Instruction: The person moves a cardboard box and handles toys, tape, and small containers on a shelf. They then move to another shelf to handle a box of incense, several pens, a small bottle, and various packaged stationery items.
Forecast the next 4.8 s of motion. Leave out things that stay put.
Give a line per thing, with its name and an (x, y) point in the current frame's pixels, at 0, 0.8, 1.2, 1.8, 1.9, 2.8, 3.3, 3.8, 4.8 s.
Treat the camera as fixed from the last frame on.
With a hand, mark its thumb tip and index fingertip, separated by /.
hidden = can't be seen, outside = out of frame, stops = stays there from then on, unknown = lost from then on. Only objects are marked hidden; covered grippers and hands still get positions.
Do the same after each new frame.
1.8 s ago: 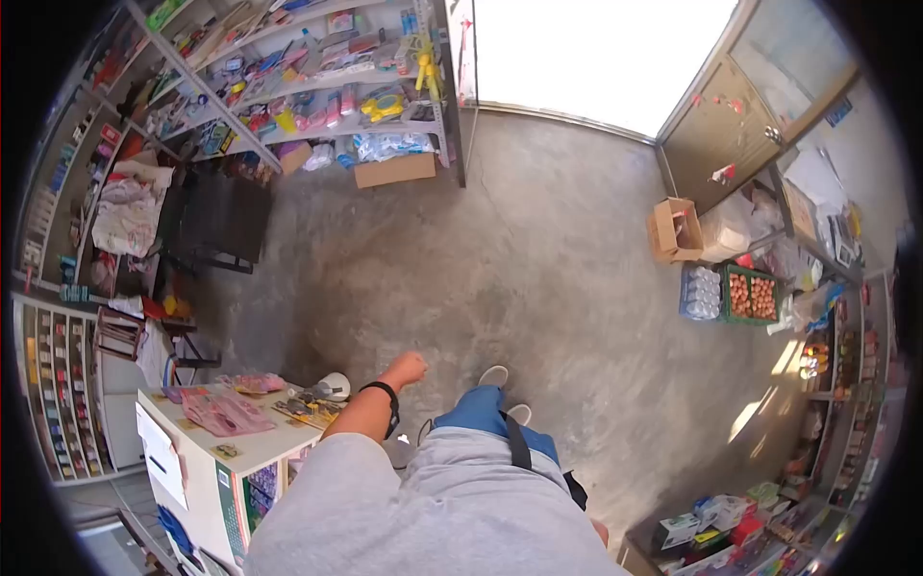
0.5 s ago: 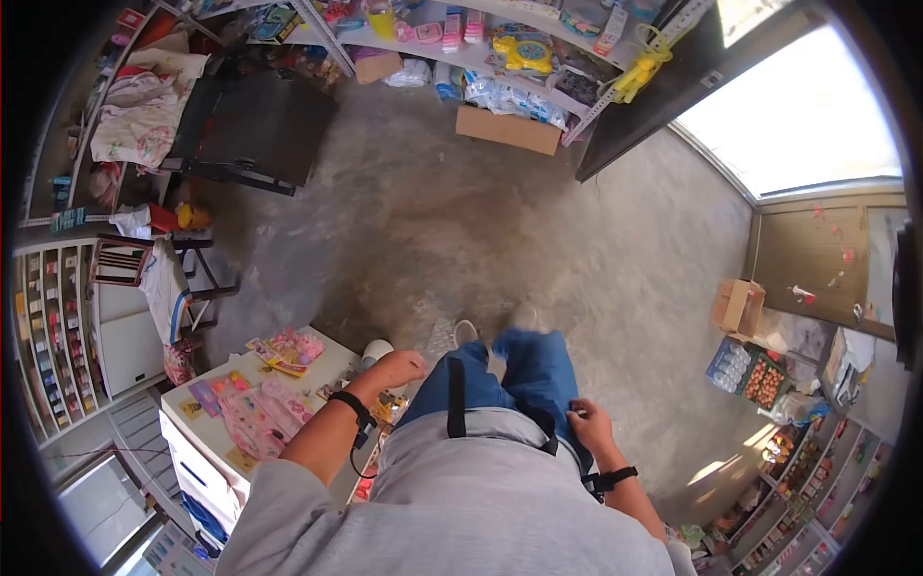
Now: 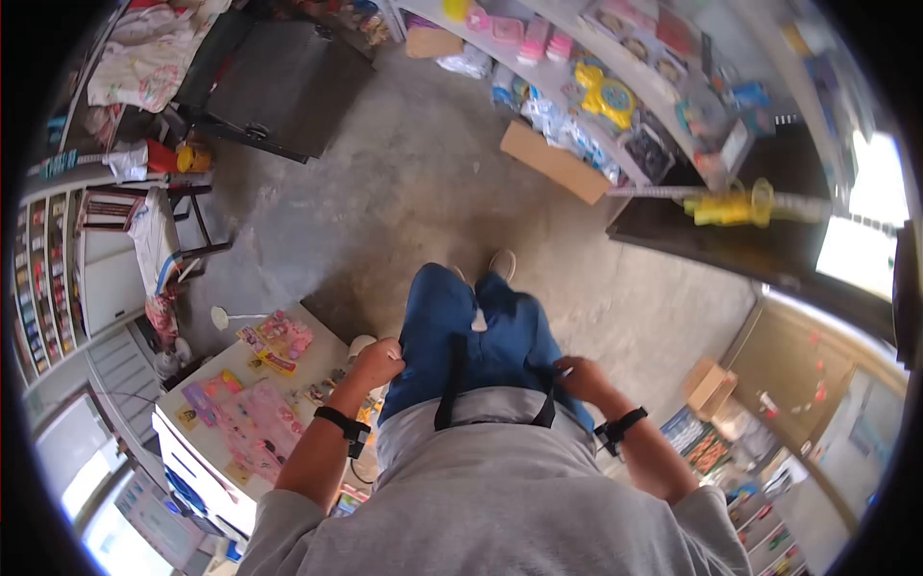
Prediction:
left hand: (402, 366)/(398, 360) (473, 162)/(470, 166) (525, 125)/(512, 129) (530, 115)/(530, 118) (532, 113)/(532, 114) (523, 108)/(519, 106) (493, 124)/(493, 119) (489, 133)/(488, 128) (496, 137)/(496, 132)
right hand: (559, 378)/(556, 365) (586, 224)/(584, 223) (606, 194)/(608, 201) (608, 177)/(603, 177) (608, 177)/(603, 176) (595, 164)/(609, 159) (609, 145)/(619, 141) (616, 143)/(622, 139) (607, 150)/(624, 149)

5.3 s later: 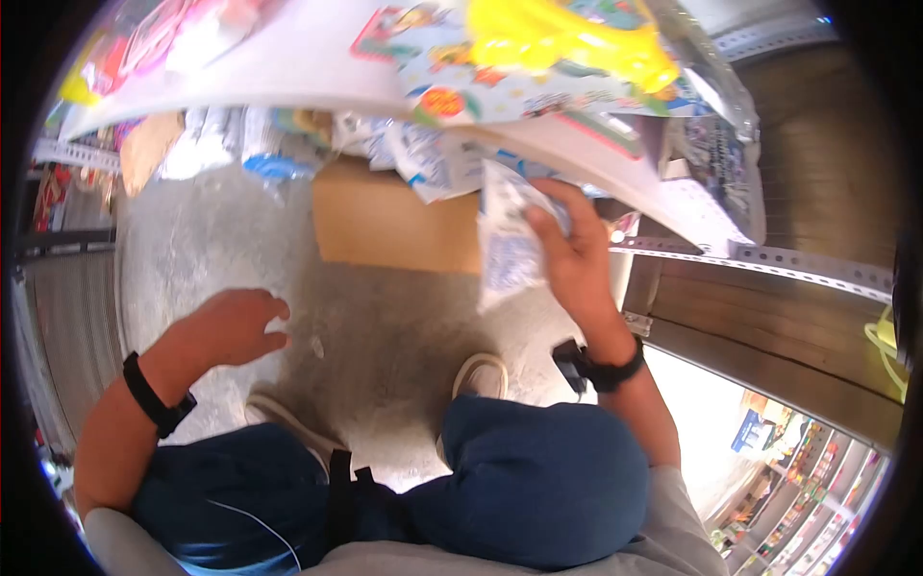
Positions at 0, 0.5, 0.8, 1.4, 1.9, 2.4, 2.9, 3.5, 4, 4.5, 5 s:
pink lidded container: (156, 36) (156, 36) (156, 36) (156, 36) (156, 36) (164, 27) (166, 27) (173, 19) (178, 12) outside outside
pink modeling clay pack: (213, 26) (213, 26) (213, 26) (213, 26) (213, 26) (213, 26) (213, 26) (213, 26) (213, 26) outside outside
left hand: (283, 341)/(280, 318) (287, 345)/(281, 324) (298, 329)/(293, 308) (294, 260)/(288, 246) (190, 63)/outside (131, 80)/(130, 37) (138, 65)/(130, 39) unknown
right hand: (533, 210)/(538, 185) (569, 145)/(577, 123) (536, 159)/(549, 129) (496, 263)/(498, 237) (538, 284)/(523, 245) (580, 484)/(562, 454) (520, 485)/(504, 453) (527, 478)/(510, 440) (531, 474)/(516, 437) (550, 453)/(538, 418) (536, 443)/(527, 414)

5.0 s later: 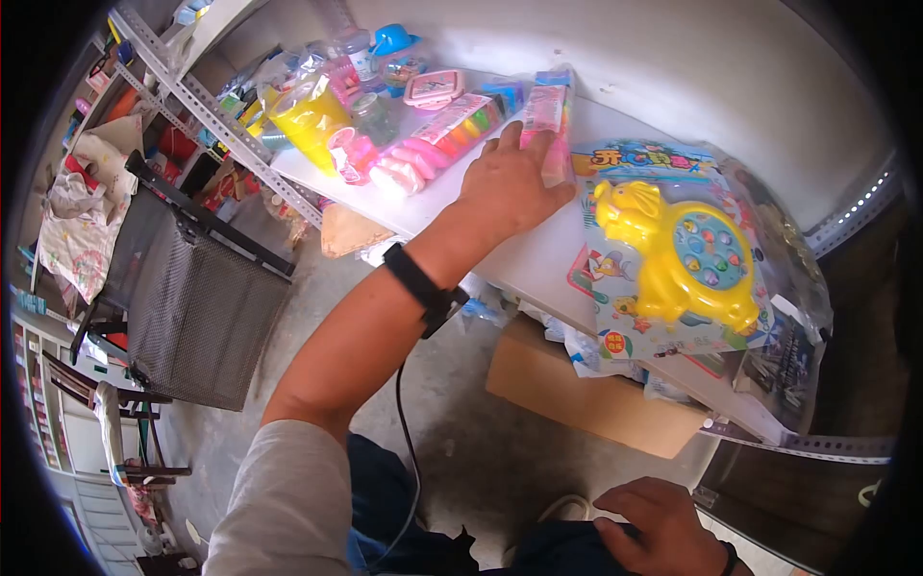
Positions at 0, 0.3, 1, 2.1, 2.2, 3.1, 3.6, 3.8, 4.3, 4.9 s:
pink modeling clay pack: (548, 122) (511, 124) (493, 140) stops
yellow fishing game toy pack: (682, 255) (682, 255) (659, 173) (603, 204) stops
dark toy in clear plastic bag: (779, 238) (779, 238) (779, 238) (776, 225) (770, 220) (751, 152) (737, 198) (737, 198) (737, 198) (729, 179)
white box of dark card packets: (780, 356) (780, 356) (780, 356) (780, 356) (780, 356) (780, 356) (782, 327) (786, 347) (798, 329) (803, 331)
left hand: (556, 181)/(540, 136) (502, 176)/(498, 133) (568, 168)/(569, 152) (613, 304)/(645, 253) (606, 295)/(635, 242) (595, 287)/(618, 232) stops
right hand: (606, 522)/(607, 507) (609, 531)/(613, 509) (741, 372)/(780, 319) (793, 295)/(812, 277) (792, 283)/(809, 266) (811, 147)/(809, 141) (763, 355)/(781, 327) (756, 400)/(769, 387) (791, 390)/(803, 357) (752, 237)/(765, 221)

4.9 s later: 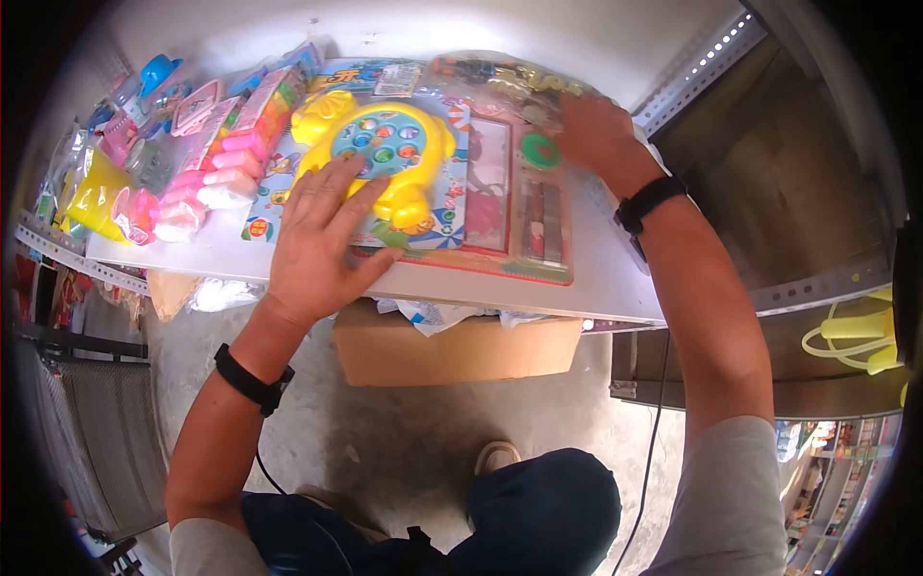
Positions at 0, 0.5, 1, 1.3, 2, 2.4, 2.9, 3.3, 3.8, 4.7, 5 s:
pink princess craft kit: (502, 187) (502, 187) (498, 185) (504, 191) (506, 206) (491, 207) (497, 203) stops
dark toy in clear plastic bag: (522, 84) (518, 87) (539, 93) stops
stack of yellow tape rolls: (97, 193) (97, 193) (97, 193) (97, 193) (97, 193) (97, 193) (97, 193) (96, 195) (106, 194) (54, 298) (69, 266)
left hand: (382, 248)/(382, 179) (385, 248)/(372, 181) (390, 249)/(376, 185) (391, 247)/(377, 182) (391, 251)/(378, 181) (310, 208)/(289, 146) (96, 229)/(69, 241) (109, 209)/(86, 210) (113, 216)/(92, 200) (72, 299)/(54, 305) (87, 272)/(68, 273)
right hand: (561, 131)/(573, 112) (568, 121)/(575, 99) (515, 271)/(525, 221) (524, 274)/(537, 229) (538, 317)/(553, 250) (518, 313)/(536, 245) (309, 307)/(278, 264) (308, 300)/(271, 255) stops

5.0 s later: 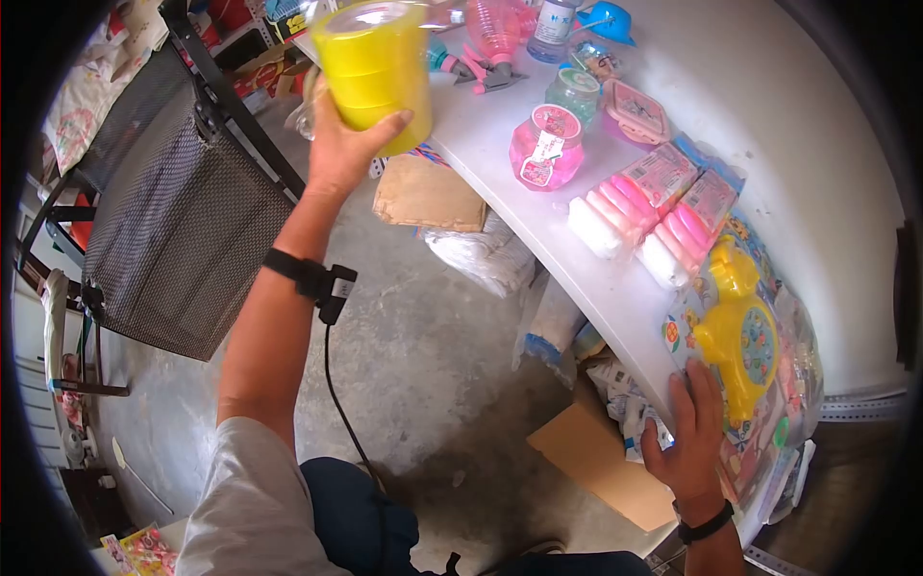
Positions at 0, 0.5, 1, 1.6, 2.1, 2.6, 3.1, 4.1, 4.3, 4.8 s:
pink modeling clay pack: (633, 199) (633, 199) (633, 199) (633, 199) (633, 199) (633, 199) (633, 199) (653, 199) (648, 202) (708, 180)
stack of yellow tape rolls: (375, 72) (382, 34) stops
pink gel jar: (547, 148) (547, 148) (547, 148) (554, 147) (528, 121) (503, 97) stops
green gel jar: (574, 96) (574, 96) (574, 96) (574, 96) (574, 96) (555, 81) (542, 82) stops
left hand: (406, 112)/(358, 75) (415, 63)/(358, 46) (481, 109)/(487, 97) (567, 185)/(550, 94) (549, 121)/(570, 66) (559, 111)/(576, 98) (613, 142)/(610, 135) (624, 239)/(605, 177) (624, 268)/(620, 189) (657, 289)/(694, 232)

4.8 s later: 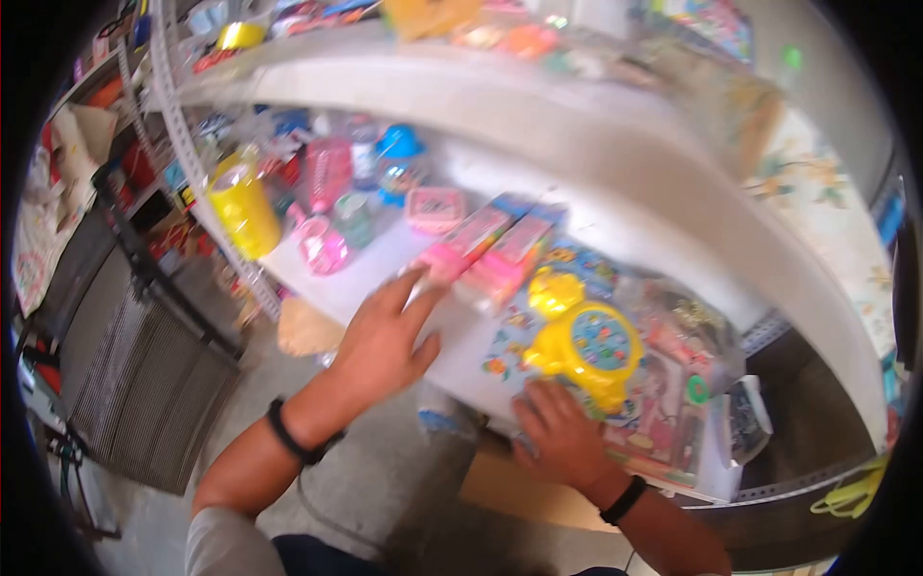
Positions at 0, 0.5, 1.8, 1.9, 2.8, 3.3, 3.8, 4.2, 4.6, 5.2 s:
pink modeling clay pack: (461, 245) (436, 260) hidden hidden hidden hidden hidden hidden hidden hidden
left hand: (432, 340)/(438, 292) outside unknown
right hand: (522, 440)/(521, 402) outside/(587, 561) unknown

